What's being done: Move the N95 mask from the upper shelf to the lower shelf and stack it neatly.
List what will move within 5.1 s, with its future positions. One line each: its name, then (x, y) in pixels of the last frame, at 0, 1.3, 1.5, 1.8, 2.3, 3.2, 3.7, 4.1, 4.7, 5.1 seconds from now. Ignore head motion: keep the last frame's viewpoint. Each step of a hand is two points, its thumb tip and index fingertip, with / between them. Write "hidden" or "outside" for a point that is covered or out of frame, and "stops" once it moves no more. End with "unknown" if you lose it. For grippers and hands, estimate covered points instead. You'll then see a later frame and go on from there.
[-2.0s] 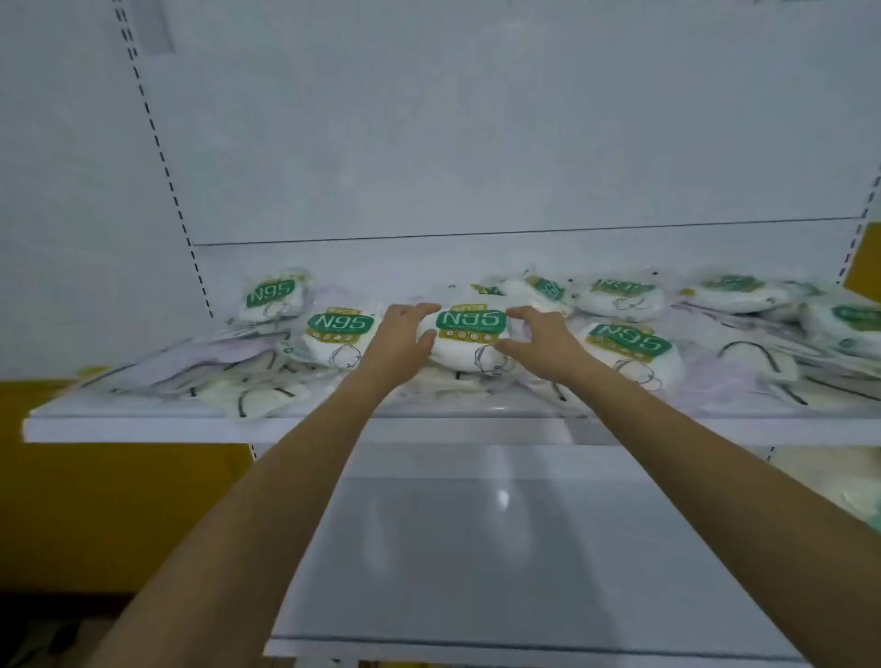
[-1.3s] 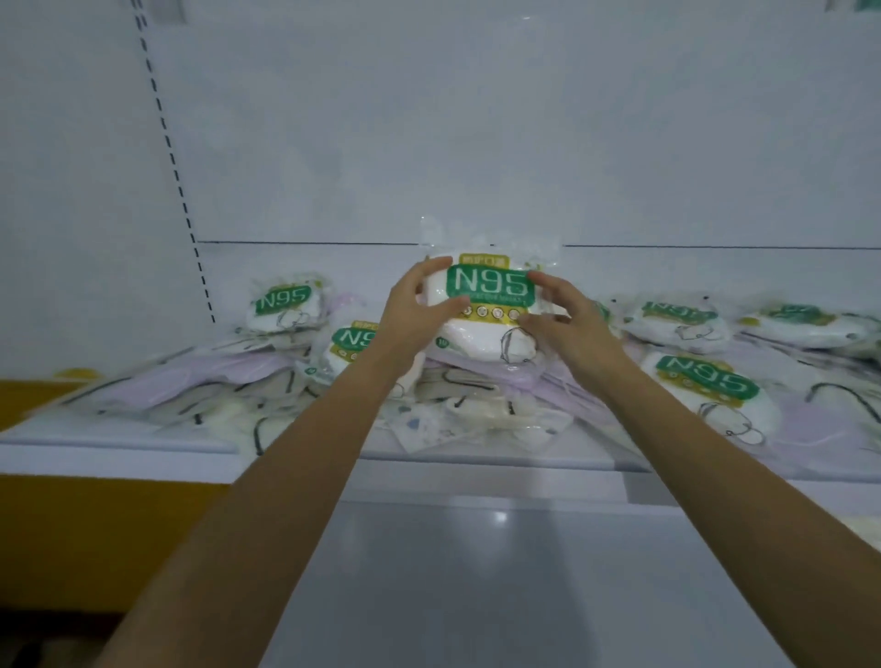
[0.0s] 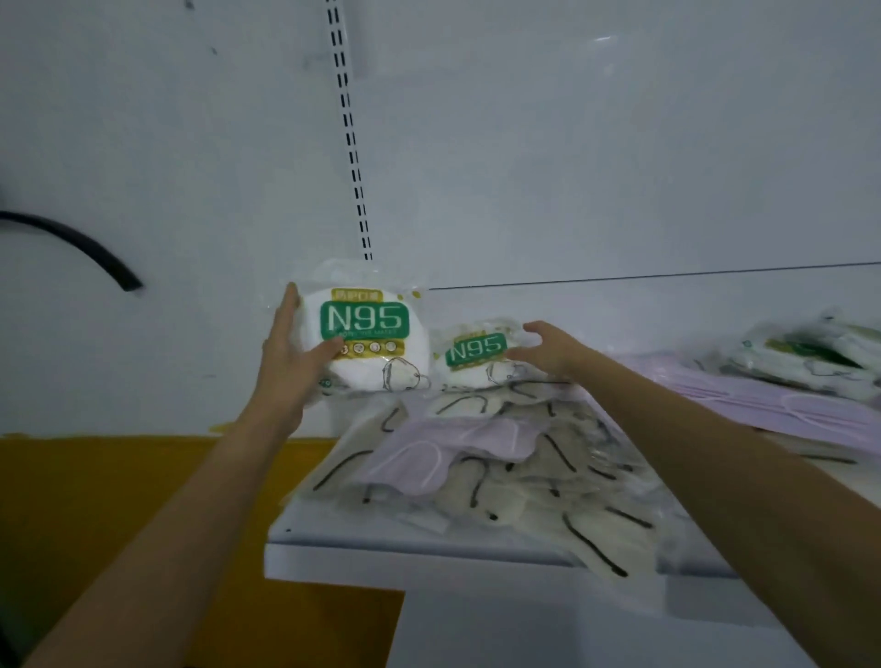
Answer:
N95 mask pack: (478, 355) (608, 463) (639, 615) outside outside (462, 570) (464, 569) (464, 569) (464, 569) hidden
left hand: (341, 341)/(296, 281) (569, 488)/(501, 380) outside/(483, 514) outside outside (460, 577)/(435, 554) outside/(435, 626) outside outside outside
right hand: (503, 351)/(523, 327) (661, 503)/(633, 374) (707, 666)/(699, 512) outside outside (473, 570)/(500, 542) outside/(483, 651) outside outside outside

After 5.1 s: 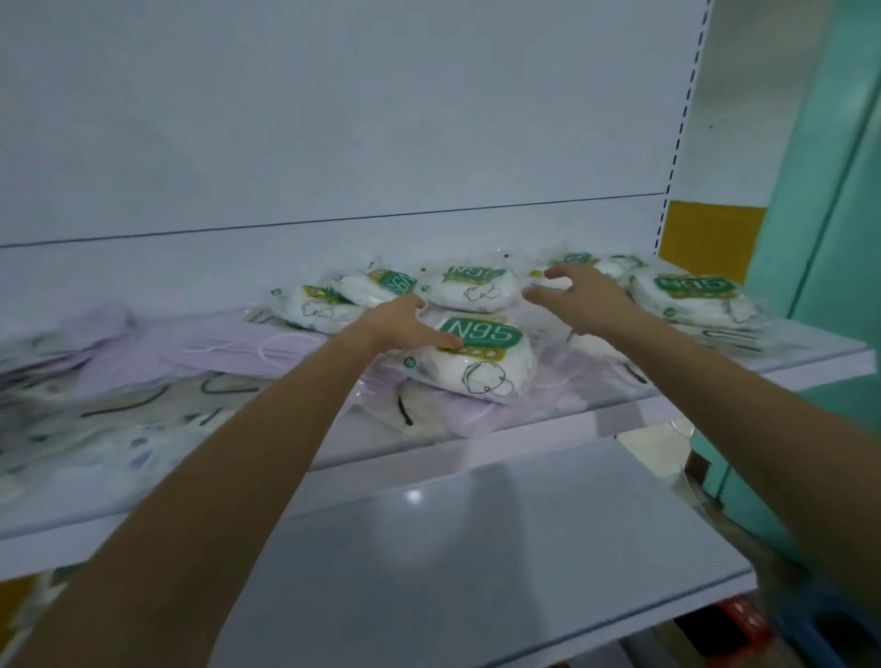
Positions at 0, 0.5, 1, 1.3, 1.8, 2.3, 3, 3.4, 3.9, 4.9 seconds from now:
N95 mask pack: (475, 353) (376, 271) hidden hidden hidden hidden hidden hidden hidden hidden
N95 mask pack: (471, 287) (470, 286) (405, 221) (271, 240) (232, 289) (171, 265) hidden hidden hidden hidden
N95 mask pack: (381, 287) (385, 289) (389, 291) (391, 293) (372, 290) (341, 237) (172, 270) (168, 307) (165, 284) hidden
N95 mask pack: (317, 307) (317, 307) (317, 307) (317, 307) (317, 307) (317, 307) (317, 307) (315, 305) (277, 239) (230, 264)
left hand: (463, 339)/(425, 300) (355, 268)/(350, 197) (375, 196)/(375, 203) (267, 251)/(148, 168) (215, 287)/(187, 228) (163, 258)/(108, 209) (142, 268)/(109, 228) (160, 291)/(88, 277) (180, 265)/(135, 232) (159, 264)/(72, 169)
right hand: (523, 284)/(545, 267) (484, 290)/(492, 270) (440, 224)/(437, 184) (404, 271)/(415, 271) (383, 290)/(410, 274) (373, 253)/(405, 189) (314, 262)/(357, 237) (330, 304)/(365, 255) (327, 224)/(355, 148) (242, 254)/(257, 217)

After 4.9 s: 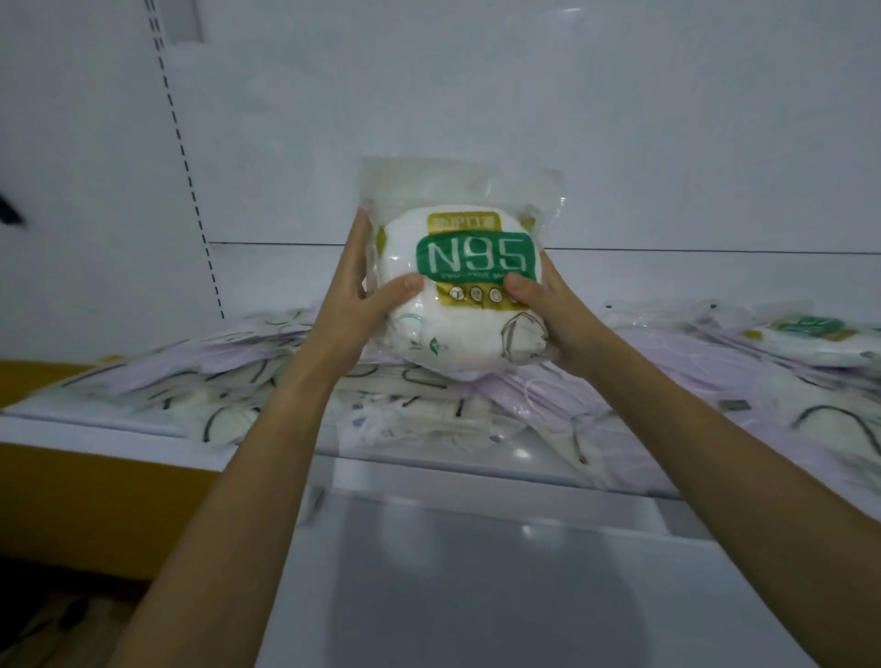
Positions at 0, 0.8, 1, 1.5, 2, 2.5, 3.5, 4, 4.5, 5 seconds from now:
N95 mask pack: (465, 282) outside outside (224, 587) (298, 463) (247, 521) (253, 483) (277, 474) stops
left hand: (423, 276)/(382, 201) outside outside (191, 566)/(211, 571) (268, 456)/(280, 463) (215, 518)/(229, 525) (222, 479)/(226, 479) (262, 481)/(262, 468) (173, 608)/(182, 574) outside/(232, 639)
right hand: (487, 277)/(486, 244) outside outside (240, 594)/(252, 574) (304, 465)/(318, 456) (258, 520)/(270, 513) (270, 481)/(302, 468) (292, 491)/(304, 473) (217, 634)/(245, 588) outside

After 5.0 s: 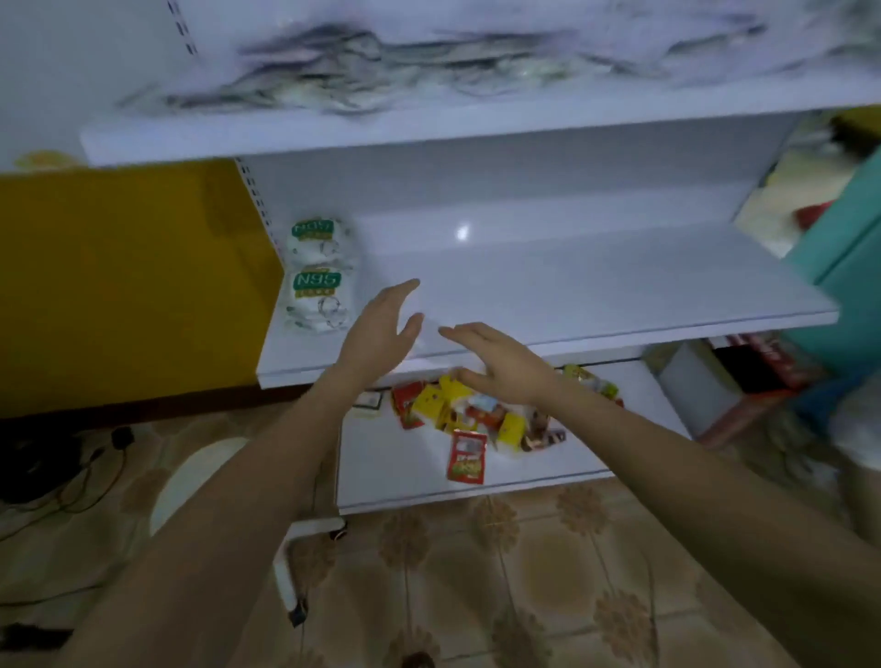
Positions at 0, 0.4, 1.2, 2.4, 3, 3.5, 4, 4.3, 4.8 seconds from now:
N95 mask pack: hidden hidden outside outside outside (825, 16) outside outside outside
left hand: (419, 315)/(413, 280) (711, 108)/(710, 69) outside outside outside outside outside outside outside
right hand: (452, 372)/(443, 329) (790, 161)/(781, 102) outside outside outside (841, 9)/(862, 9) outside outside outside

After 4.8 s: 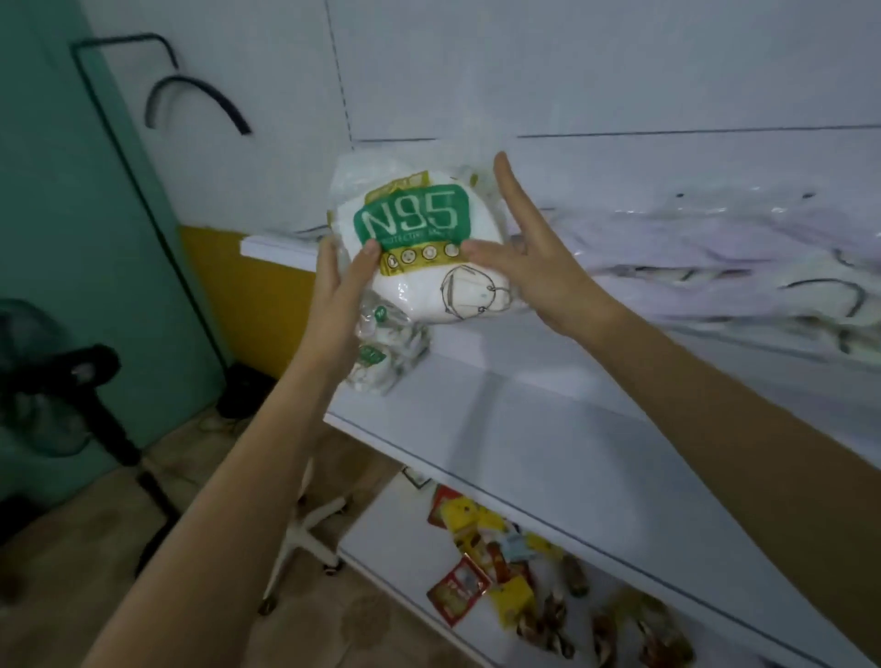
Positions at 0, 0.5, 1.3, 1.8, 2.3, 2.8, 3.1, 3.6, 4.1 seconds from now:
N95 mask pack: (424, 241) (288, 480) (323, 380) (361, 319) (367, 320) (379, 306) stops
left hand: (382, 244)/(370, 224) (258, 494)/(259, 472) (301, 375)/(310, 365) (347, 319)/(355, 317) (354, 316)/(361, 322) (371, 308)/(376, 304) (378, 310)/(375, 302) (347, 345)/(350, 337) (355, 339)/(361, 336)
right hand: (440, 240)/(483, 143) (309, 471)/(322, 441) (322, 388)/(349, 369) (358, 326)/(382, 311) (368, 328)/(392, 317) (385, 303)/(400, 302) (393, 313)/(415, 302) (359, 347)/(380, 336) (359, 350)/(386, 338)

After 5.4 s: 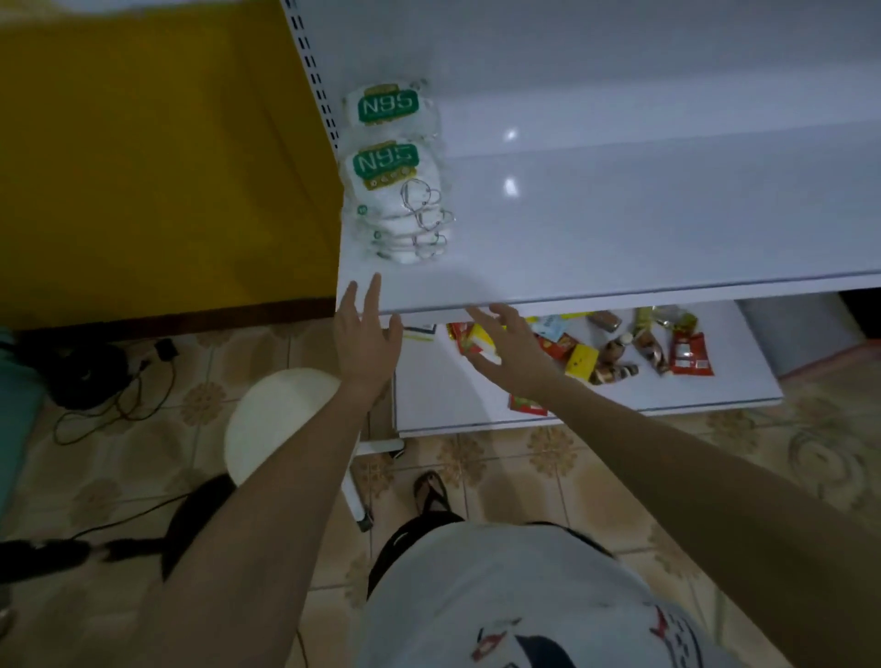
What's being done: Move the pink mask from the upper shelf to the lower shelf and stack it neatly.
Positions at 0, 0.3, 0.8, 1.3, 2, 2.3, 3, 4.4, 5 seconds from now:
left hand: (400, 314)/(379, 287) (517, 273)/(483, 229) outside outside outside outside outside outside outside
right hand: (465, 353)/(471, 312) (592, 331)/(573, 272) outside outside outside outside outside outside outside

